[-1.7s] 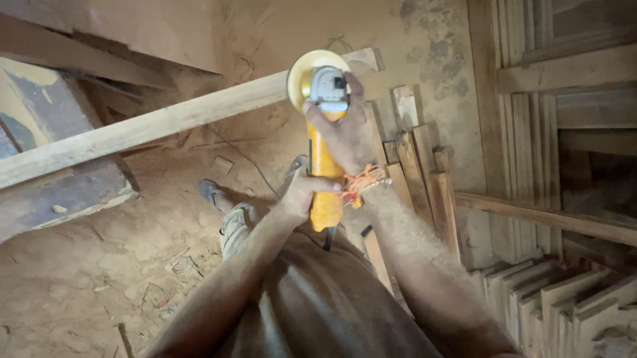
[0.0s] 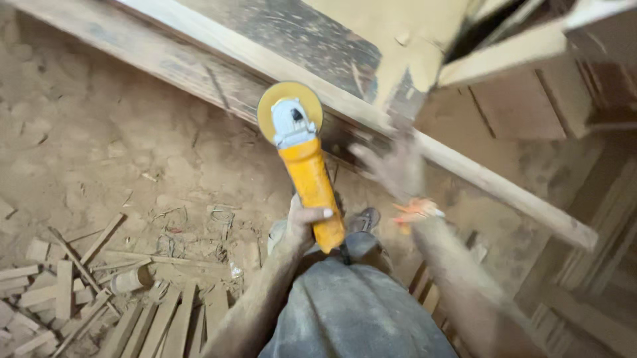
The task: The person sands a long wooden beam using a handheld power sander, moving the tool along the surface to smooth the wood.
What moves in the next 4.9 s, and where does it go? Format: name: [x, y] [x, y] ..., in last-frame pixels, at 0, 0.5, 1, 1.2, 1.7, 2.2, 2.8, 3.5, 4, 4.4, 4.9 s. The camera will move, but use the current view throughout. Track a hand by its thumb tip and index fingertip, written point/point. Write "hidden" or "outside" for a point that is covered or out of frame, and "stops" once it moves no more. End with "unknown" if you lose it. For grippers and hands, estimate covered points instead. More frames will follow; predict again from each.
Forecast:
yellow handheld disc sander: [303, 163] [242, 197] [246, 178] [250, 179] [303, 170] [317, 167] [325, 173] [400, 213] [452, 240] [479, 257] [527, 272]
long wooden beam: [343, 105] [341, 122] [336, 95] [321, 96] [322, 130] stops
left hand: [328, 213]/[330, 192] [274, 237]/[277, 210] [282, 222]/[286, 197] [285, 224]/[289, 198] [320, 215]/[326, 198] [324, 210]/[334, 200] [327, 218]/[341, 204] [392, 257]/[405, 246] [441, 281]/[449, 269] [464, 297]/[467, 289] [517, 311]/[522, 305]
right hand: [376, 142]/[374, 122] [433, 192]/[446, 168] [414, 170]/[440, 139] [408, 165]/[428, 134] [321, 178]/[345, 141] [300, 145]/[332, 119] [307, 144]/[348, 117] [394, 193]/[430, 173] [457, 220]/[481, 202] [485, 236]/[523, 228] [545, 256]/[565, 254]

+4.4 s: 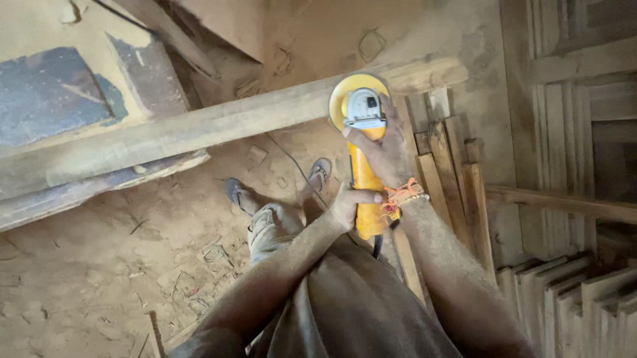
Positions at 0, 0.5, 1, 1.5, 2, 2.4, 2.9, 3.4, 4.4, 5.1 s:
yellow handheld disc sander: [365, 153] [414, 136] [371, 130] [411, 130] [341, 140] [274, 149] [172, 169] [144, 181] [275, 150] [366, 129]
left hand: [377, 199]/[382, 186] [421, 184]/[429, 170] [377, 179]/[382, 163] [414, 179]/[421, 168] [355, 187]/[359, 165] [300, 190]/[308, 179] [213, 206]/[220, 187] [184, 215]/[196, 194] [299, 191]/[310, 172] [383, 173]/[393, 159]
right hand: [348, 132]/[384, 94] [415, 109]/[446, 86] [359, 101]/[388, 68] [411, 99]/[442, 73] [325, 112]/[341, 76] [249, 126]/[257, 86] [135, 152]/[123, 112] [92, 173]/[117, 114] [239, 127]/[272, 79] [343, 100]/[378, 59]

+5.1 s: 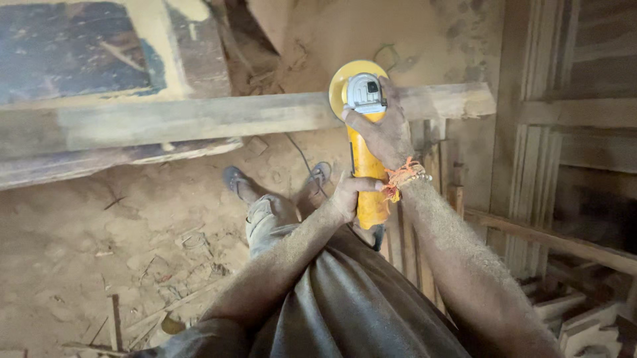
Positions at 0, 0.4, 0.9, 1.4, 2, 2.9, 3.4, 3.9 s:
yellow handheld disc sander: [366, 143] [415, 141] [405, 143] [304, 160] [131, 177] [177, 169] [249, 163] [319, 157]
left hand: [378, 187]/[388, 175] [424, 184]/[431, 175] [410, 190]/[413, 181] [323, 207]/[327, 192] [177, 214]/[183, 192] [220, 209]/[223, 187] [279, 204]/[282, 187] [336, 198]/[343, 185]
right hand: [348, 114]/[384, 78] [409, 109]/[439, 84] [404, 116]/[429, 91] [288, 136]/[301, 101] [82, 163]/[73, 114] [131, 153]/[127, 104] [217, 141]/[226, 98] [299, 133]/[317, 94]

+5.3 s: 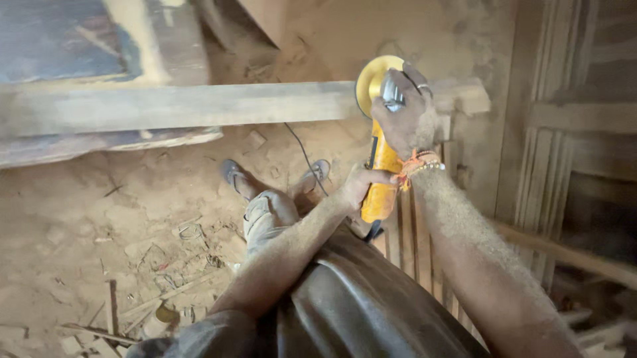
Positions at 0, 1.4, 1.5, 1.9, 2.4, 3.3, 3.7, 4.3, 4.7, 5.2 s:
yellow handheld disc sander: [384, 138] [133, 147] [129, 147] [166, 144] [223, 140] [339, 135] [405, 136] [370, 148] [253, 152] [166, 154]
left hand: [397, 179]/[403, 173] [176, 179]/[188, 160] [166, 178]/[180, 159] [199, 176]/[216, 162] [251, 175]/[266, 163] [355, 174]/[367, 171] [412, 174]/[423, 173] [382, 190]/[388, 180] [276, 190]/[289, 177] [200, 186]/[222, 174]
right hand: [380, 102]/[393, 74] [80, 124]/[65, 77] [75, 125]/[78, 73] [102, 124]/[138, 71] [175, 119]/[204, 72] [312, 107]/[341, 74] [393, 102]/[417, 76] [357, 122]/[382, 92] [220, 133]/[250, 90] [109, 142]/[141, 89]

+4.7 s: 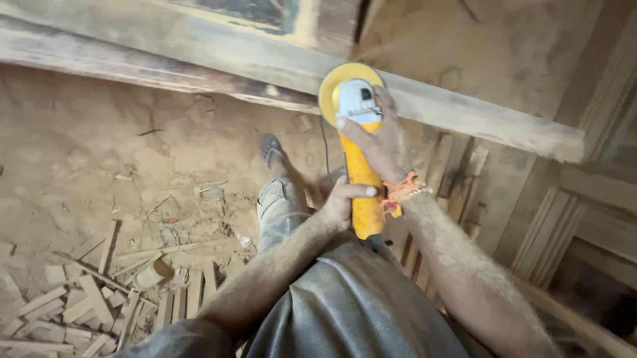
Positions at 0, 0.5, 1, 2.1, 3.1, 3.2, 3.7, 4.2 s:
yellow handheld disc sander: [360, 148] [280, 132] [346, 154] [472, 169] [440, 154] [422, 147] [314, 117] [269, 122]
left hand: [371, 191]/[382, 180] [301, 170]/[319, 162] [356, 196]/[373, 180] [469, 210]/[472, 205] [437, 193]/[442, 185] [422, 187]/[429, 180] [321, 162]/[331, 154] [280, 167]/[292, 155]
right hand: [342, 123]/[376, 86] [242, 108]/[276, 62] [320, 126]/[359, 86] [477, 142]/[500, 121] [443, 119]/[466, 93] [420, 112]/[444, 86] [300, 82]/[318, 51] [247, 89]/[258, 52]

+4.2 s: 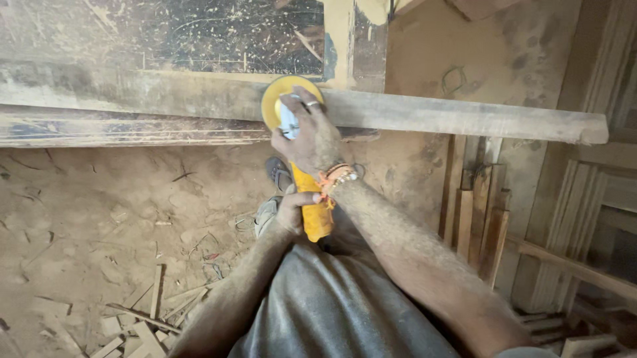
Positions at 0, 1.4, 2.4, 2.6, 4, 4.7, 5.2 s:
yellow handheld disc sander: [303, 158] [482, 163] [518, 157] [476, 155] [269, 159] [277, 162] [238, 162]
left hand: [317, 197]/[326, 184] [481, 200]/[482, 191] [517, 191]/[515, 191] [481, 190]/[483, 191] [288, 192]/[297, 180] [298, 191]/[309, 180] [262, 191]/[274, 181]
right hand: [280, 134]/[286, 100] [482, 133]/[501, 108] [524, 118]/[543, 96] [478, 119]/[492, 95] [237, 130]/[239, 97] [243, 130]/[246, 100] [201, 133]/[200, 98]

